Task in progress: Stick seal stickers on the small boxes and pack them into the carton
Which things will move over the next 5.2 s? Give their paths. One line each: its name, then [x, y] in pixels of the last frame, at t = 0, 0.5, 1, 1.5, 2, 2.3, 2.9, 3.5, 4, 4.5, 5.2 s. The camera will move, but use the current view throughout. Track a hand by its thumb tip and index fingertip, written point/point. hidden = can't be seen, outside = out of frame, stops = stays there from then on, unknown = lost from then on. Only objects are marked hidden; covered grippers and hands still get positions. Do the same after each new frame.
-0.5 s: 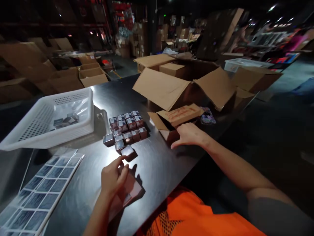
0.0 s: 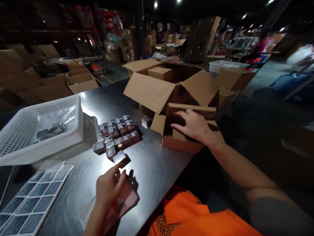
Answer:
small open cardboard carton: [184, 133] [183, 134] [185, 143] [185, 147] [176, 133] [177, 128] stops
nearly empty white sticker sheet: [117, 203] [118, 203] [116, 203] [115, 206] [111, 203] [111, 199] [103, 193] [102, 206] [101, 214] [94, 211] [89, 210]
square seal sticker: hidden hidden hidden hidden hidden hidden [116, 171] [119, 175] [118, 159] [118, 144] [113, 147]
square seal sticker: hidden hidden hidden hidden hidden hidden [102, 170] hidden hidden [108, 178] hidden
left hand: [123, 171]/[124, 167] [125, 170]/[127, 167] [123, 168]/[127, 166] [124, 170]/[126, 167] [122, 169]/[124, 168] [108, 164]/[110, 162] [102, 169]/[98, 161] [110, 169]/[109, 173] [109, 168]/[108, 174] [88, 171]/[87, 181] [114, 170]/[105, 156]
right hand: [172, 125]/[173, 113] [183, 138]/[170, 120] [184, 123]/[174, 111] [183, 129]/[171, 126] [175, 120]/[168, 111] [152, 135]/[151, 125] [113, 182]/[110, 162] [111, 169]/[108, 169] [112, 173]/[109, 177] [122, 159]/[116, 145] [115, 157]/[122, 147]

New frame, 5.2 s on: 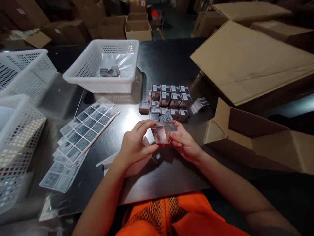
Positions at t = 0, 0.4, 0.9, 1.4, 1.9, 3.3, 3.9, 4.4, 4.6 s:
nearly empty white sticker sheet: [132, 163] [140, 161] [148, 159] [154, 160] [153, 160] [158, 156] [159, 154] [160, 162] [162, 163]
small dark glossy box: [161, 132] [161, 136] [159, 134] [166, 143] [166, 143] [150, 127] [148, 126] [144, 125] [156, 132]
square seal sticker: [166, 118] [173, 117] [185, 126] [172, 141] [171, 141] [153, 126] [152, 124] [146, 123] hidden
square seal sticker: hidden hidden hidden hidden hidden [160, 149] [159, 150] [180, 145] [187, 130]
left hand: [158, 141]/[157, 123] [165, 144]/[160, 124] [156, 142]/[157, 124] [161, 149]/[165, 133] [163, 148]/[165, 133] [158, 135]/[147, 120] [159, 132]/[145, 119] [153, 130]/[141, 118] [156, 140]/[152, 125]
right hand: [169, 132]/[170, 122] [165, 137]/[176, 123] [187, 133]/[193, 130] [174, 137]/[180, 126] [173, 138]/[181, 126] [164, 150]/[156, 148] [164, 154]/[159, 151] [187, 145]/[188, 146] [190, 127]/[193, 126]

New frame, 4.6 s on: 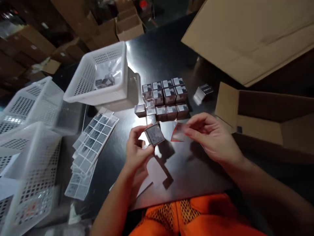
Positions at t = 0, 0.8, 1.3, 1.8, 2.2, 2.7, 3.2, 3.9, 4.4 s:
nearly empty white sticker sheet: [148, 177] [152, 175] [152, 175] [173, 188] [193, 206] [193, 206] [135, 187] outside outside
small dark glossy box: [155, 134] [166, 145] [166, 145] [166, 157] [301, 120] hidden hidden hidden hidden
square seal sticker: [179, 132] [169, 145] [169, 145] [167, 162] hidden hidden hidden hidden hidden
left hand: [153, 144]/[146, 130] [162, 153]/[159, 137] [162, 153]/[160, 136] [168, 164]/[161, 147] [169, 162]/[161, 137] [168, 152]/[161, 149] [139, 130]/[137, 141] outside outside
right hand: [180, 129]/[187, 126] [170, 141]/[176, 122] [171, 141]/[177, 123] [172, 163]/[168, 128] [294, 134]/[299, 103] [241, 123]/[237, 108] [150, 162]/[150, 144] unknown

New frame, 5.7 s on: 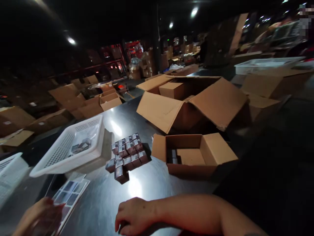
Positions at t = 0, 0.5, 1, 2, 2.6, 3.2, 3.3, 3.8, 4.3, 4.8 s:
full strip of seal stickers: [66, 200] [71, 203] [76, 206] [99, 227] [93, 233] [90, 226] [92, 224] [105, 232] stops
small dark glossy box: [120, 174] [120, 174] [120, 174] [120, 174] [120, 174] [123, 182] [123, 184] [126, 185] [132, 189] [132, 189]
square seal sticker: hidden hidden [96, 179] [117, 202] [111, 163] [120, 157] [121, 157] [123, 171] [124, 188] [124, 188]
square seal sticker: hidden hidden [104, 188] [129, 218] [124, 217] [118, 234] outside outside stops
right hand: outside/[117, 232] outside/[117, 233] [116, 206]/[115, 197] [115, 198]/[119, 201] [116, 183]/[108, 173] [117, 190]/[126, 154] [116, 191]/[127, 154] [121, 173]/[129, 166] [122, 185]/[131, 166] [120, 185]/[132, 168]

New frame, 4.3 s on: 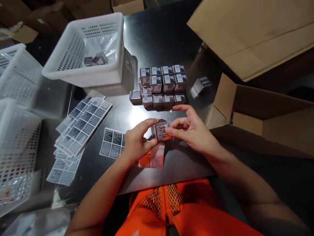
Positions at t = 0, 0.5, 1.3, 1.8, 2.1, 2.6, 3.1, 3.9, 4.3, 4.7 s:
small dark glossy box: [161, 131] [162, 131] [137, 114] [140, 114] [138, 117] [152, 119] [162, 130] [162, 130] [162, 130] [162, 132]
square seal sticker: [158, 161] [158, 161] [155, 147] [149, 150] [145, 156] [180, 125] [163, 131] [163, 131] [164, 132] [162, 134]
left hand: [157, 134]/[156, 121] [158, 135]/[157, 122] [144, 119]/[130, 110] [147, 121]/[133, 109] [139, 119]/[131, 115] [154, 129]/[144, 112] [159, 138]/[156, 121] [158, 139]/[156, 120] [158, 139]/[156, 121] [163, 141]/[158, 124]
right hand: [164, 129]/[173, 111] [163, 130]/[173, 112] [155, 147]/[152, 142] [158, 142]/[151, 142] [161, 157]/[149, 154] [179, 132]/[183, 118] [167, 127]/[179, 107] [166, 125]/[176, 108] [166, 125]/[177, 108] [165, 129]/[179, 108]

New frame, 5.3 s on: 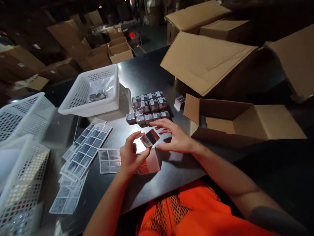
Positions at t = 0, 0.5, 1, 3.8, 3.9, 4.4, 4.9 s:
small dark glossy box: [150, 138] [220, 106] [208, 115] hidden hidden hidden hidden
left hand: [149, 145]/[140, 132] [149, 145]/[139, 134] [152, 147]/[147, 139] [153, 143]/[151, 143] [150, 141]/[149, 141] [132, 135]/[137, 135] [137, 139]/[140, 140]
right hand: [156, 146]/[149, 125] [219, 114]/[223, 97] [216, 113]/[210, 109] outside outside [154, 153]/[151, 141] [150, 151]/[149, 147]

